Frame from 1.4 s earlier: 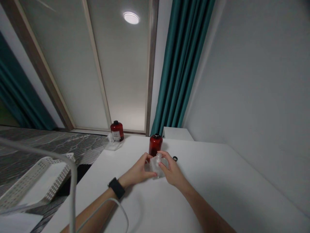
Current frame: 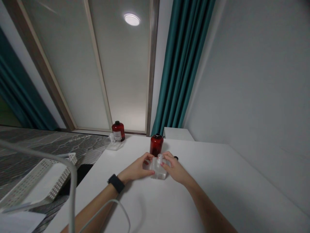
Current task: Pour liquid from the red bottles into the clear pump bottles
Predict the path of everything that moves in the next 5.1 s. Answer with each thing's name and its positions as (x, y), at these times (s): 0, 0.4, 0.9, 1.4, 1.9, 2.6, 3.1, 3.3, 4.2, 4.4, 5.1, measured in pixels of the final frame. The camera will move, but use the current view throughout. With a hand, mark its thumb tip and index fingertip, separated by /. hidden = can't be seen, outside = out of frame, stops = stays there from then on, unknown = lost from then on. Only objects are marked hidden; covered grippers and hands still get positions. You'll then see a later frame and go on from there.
clear pump bottle: (159, 169) (158, 168) (154, 167) (138, 152) stops
red bottle with white label: (156, 146) (156, 146) (156, 146) (156, 146) (156, 146) (155, 147) (156, 163) (156, 163) (159, 166) (162, 167) (164, 168)
black bottle cap: (176, 158) (176, 158) (176, 158) (176, 158) (176, 158) (176, 158) (176, 158) (175, 156) (172, 150) (169, 153) (163, 155)
left hand: (154, 173)/(155, 160) (156, 173)/(155, 160) (152, 174)/(154, 157) (137, 156)/(137, 144) (134, 148)/(131, 136) (144, 159)/(149, 152) (156, 169)/(154, 149) (155, 167)/(154, 149) (157, 171)/(157, 152) (160, 173)/(159, 155) (156, 171)/(163, 159)
right hand: (160, 162)/(157, 162) (160, 163)/(158, 159) (159, 164)/(157, 158) (157, 168)/(153, 162) (159, 162)/(156, 156) (156, 146)/(161, 133) (157, 168)/(160, 148) (175, 157)/(171, 149) (173, 151)/(172, 150) (170, 154)/(171, 154) (165, 158)/(163, 154)

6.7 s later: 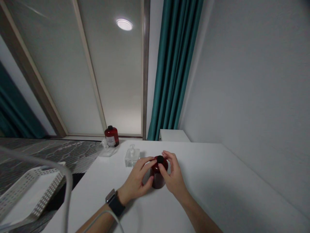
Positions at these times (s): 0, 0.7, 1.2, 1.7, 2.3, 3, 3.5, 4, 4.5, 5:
red bottle with white label: (158, 173) (159, 174) (159, 172) (157, 167) stops
black bottle cap: (160, 159) (160, 159) (160, 159) (151, 167) (152, 167) (151, 169) (162, 158) (163, 155) (159, 157) (160, 157)
left hand: (151, 175)/(157, 162) (150, 175)/(157, 161) (150, 174)/(156, 162) (154, 171)/(152, 164) (153, 170)/(156, 164) (155, 172)/(152, 168) (147, 167)/(153, 162) (137, 163)/(141, 161) (129, 157)/(131, 155) (129, 163)/(127, 153)
right hand: (161, 164)/(163, 153) (161, 165)/(163, 151) (155, 174)/(163, 150) (154, 172)/(157, 153) (155, 174)/(158, 153) (153, 174)/(156, 155) (154, 171)/(162, 152) (158, 167)/(164, 152) (155, 170)/(160, 153) (155, 170)/(160, 153)

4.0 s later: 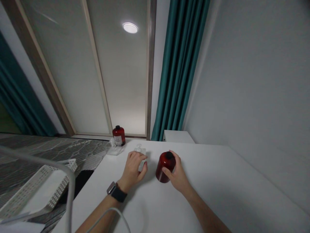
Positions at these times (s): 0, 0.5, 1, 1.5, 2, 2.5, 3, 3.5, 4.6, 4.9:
clear pump bottle: (140, 154) (140, 154) (138, 157) (147, 149) (152, 142) stops
red bottle with white label: (165, 168) (163, 169) (163, 168) (163, 169) (163, 169) (163, 169) (161, 169) (160, 167) stops
black bottle cap: (169, 155) (165, 157) (165, 157) (165, 157) (165, 158) (165, 157) (162, 156) stops
left hand: (144, 162)/(148, 160) (137, 156)/(139, 154) (135, 162)/(134, 153) (143, 153)/(143, 147) (149, 146)/(148, 141) (146, 151)/(147, 144) (151, 173)/(155, 160) (150, 168)/(155, 159) stops
right hand: (164, 167)/(170, 152) (161, 170)/(166, 153) (161, 169)/(166, 153) (161, 170)/(166, 153) (162, 172)/(166, 154) stops

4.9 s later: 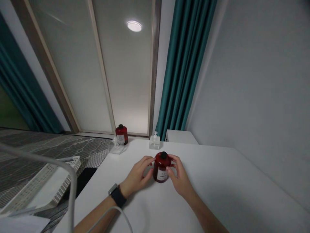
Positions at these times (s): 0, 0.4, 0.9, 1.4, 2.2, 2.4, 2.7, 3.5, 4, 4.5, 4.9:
red bottle with white label: (162, 168) (164, 163) (167, 144) (166, 141) stops
black bottle cap: (164, 155) (167, 150) (168, 134) stops
clear pump bottle: (117, 148) (117, 148) (117, 148) (117, 148) (117, 148) (117, 147) (116, 146) (114, 144) (137, 150) (147, 159) (147, 159)
red bottle with white label: (122, 135) (122, 135) (122, 135) (122, 135) (122, 135) (122, 135) (122, 134) (131, 139) (154, 156) (164, 168) (164, 170)
black bottle cap: (121, 126) (121, 126) (121, 126) (121, 126) (121, 126) (121, 126) (120, 127) (130, 129) (155, 145) (166, 154) (166, 157)
left hand: (151, 169)/(157, 160) (150, 168)/(156, 159) (151, 171)/(158, 168) (152, 173)/(158, 172) (119, 149)/(109, 141) (119, 151)/(108, 143) (119, 152)/(110, 144) (118, 148)/(108, 141) (139, 155)/(132, 145) (147, 165)/(143, 152) (146, 166)/(143, 153)
right hand: (167, 167)/(168, 156) (168, 161)/(170, 151) (168, 141)/(171, 136) (172, 141)/(176, 133) (134, 144)/(132, 141) (126, 139)/(129, 134) (119, 134)/(127, 127) (128, 137)/(135, 128) (153, 153)/(158, 142) (165, 165)/(168, 150) (165, 168)/(165, 154)

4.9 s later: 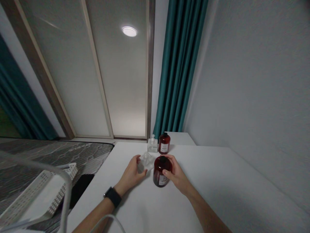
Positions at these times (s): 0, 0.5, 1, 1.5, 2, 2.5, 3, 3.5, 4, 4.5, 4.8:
clear pump bottle: (146, 162) (150, 156) stops
red bottle with white label: (162, 172) (162, 176) (162, 177) (160, 179) stops
left hand: (145, 169)/(142, 157) (153, 162)/(158, 156) (164, 167)/(168, 163) (158, 171)/(157, 168) stops
right hand: (163, 170)/(163, 157) (166, 176)/(162, 157) (164, 179)/(163, 153) (157, 184)/(160, 156) (172, 169)/(169, 158) (169, 170)/(167, 158) (169, 169)/(167, 158) (167, 169)/(164, 160) (166, 167)/(164, 157) (162, 169)/(161, 162) (164, 168)/(162, 159)

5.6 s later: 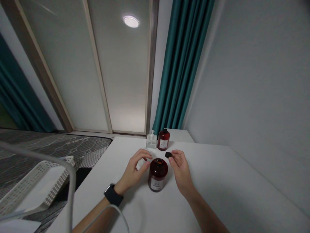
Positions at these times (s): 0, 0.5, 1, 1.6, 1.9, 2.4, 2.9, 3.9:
clear pump bottle: (145, 159) (145, 159) (145, 159) (144, 158) (144, 158) (145, 159) (146, 161) (151, 168)
red bottle with white label: (157, 175) (157, 175) (157, 175) (157, 175) (158, 175) (163, 157) (165, 153) (164, 152)
black bottle cap: (168, 155) (173, 157) (172, 162) (172, 163) (172, 163) (172, 163) (172, 163) hidden
left hand: (149, 160)/(153, 161) (137, 147)/(138, 147) (139, 157)/(137, 148) (144, 162)/(141, 150) (144, 163)/(142, 150) (143, 165)/(143, 151) (144, 167)/(144, 152) (152, 176)/(153, 159)
right hand: (169, 157)/(171, 153) (172, 159)/(170, 156) (173, 165)/(168, 156) (166, 163)/(164, 153) (157, 175)/(157, 157) (163, 154)/(165, 143) (164, 149)/(166, 140) (153, 172)/(156, 169)

